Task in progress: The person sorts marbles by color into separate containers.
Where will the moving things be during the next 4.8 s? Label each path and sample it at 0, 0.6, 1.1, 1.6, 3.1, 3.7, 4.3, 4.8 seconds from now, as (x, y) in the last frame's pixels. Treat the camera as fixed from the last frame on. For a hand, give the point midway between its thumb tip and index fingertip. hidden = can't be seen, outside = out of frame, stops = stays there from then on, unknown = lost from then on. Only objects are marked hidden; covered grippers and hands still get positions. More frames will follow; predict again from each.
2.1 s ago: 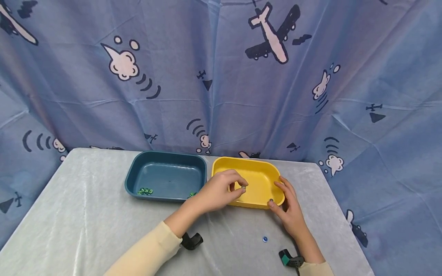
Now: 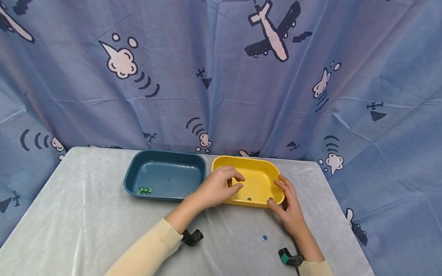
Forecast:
blue glass marble: (264, 238) (264, 238) (264, 238) hidden (266, 237) (266, 237) (263, 229) (267, 221)
left hand: (251, 184) (265, 204) (278, 229) (276, 234) (274, 239) (274, 239) (272, 230) (276, 222)

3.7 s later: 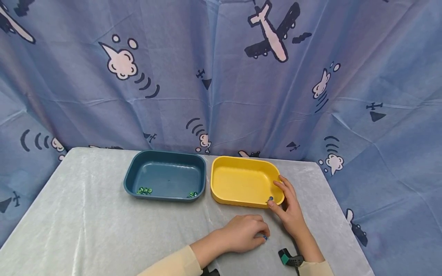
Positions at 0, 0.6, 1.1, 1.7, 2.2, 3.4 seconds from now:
blue glass marble: (266, 238) (263, 229) (266, 222) (259, 204) (246, 186) (249, 200)
left hand: (274, 240) (272, 231) (276, 222) (268, 205) (256, 187) (247, 177)

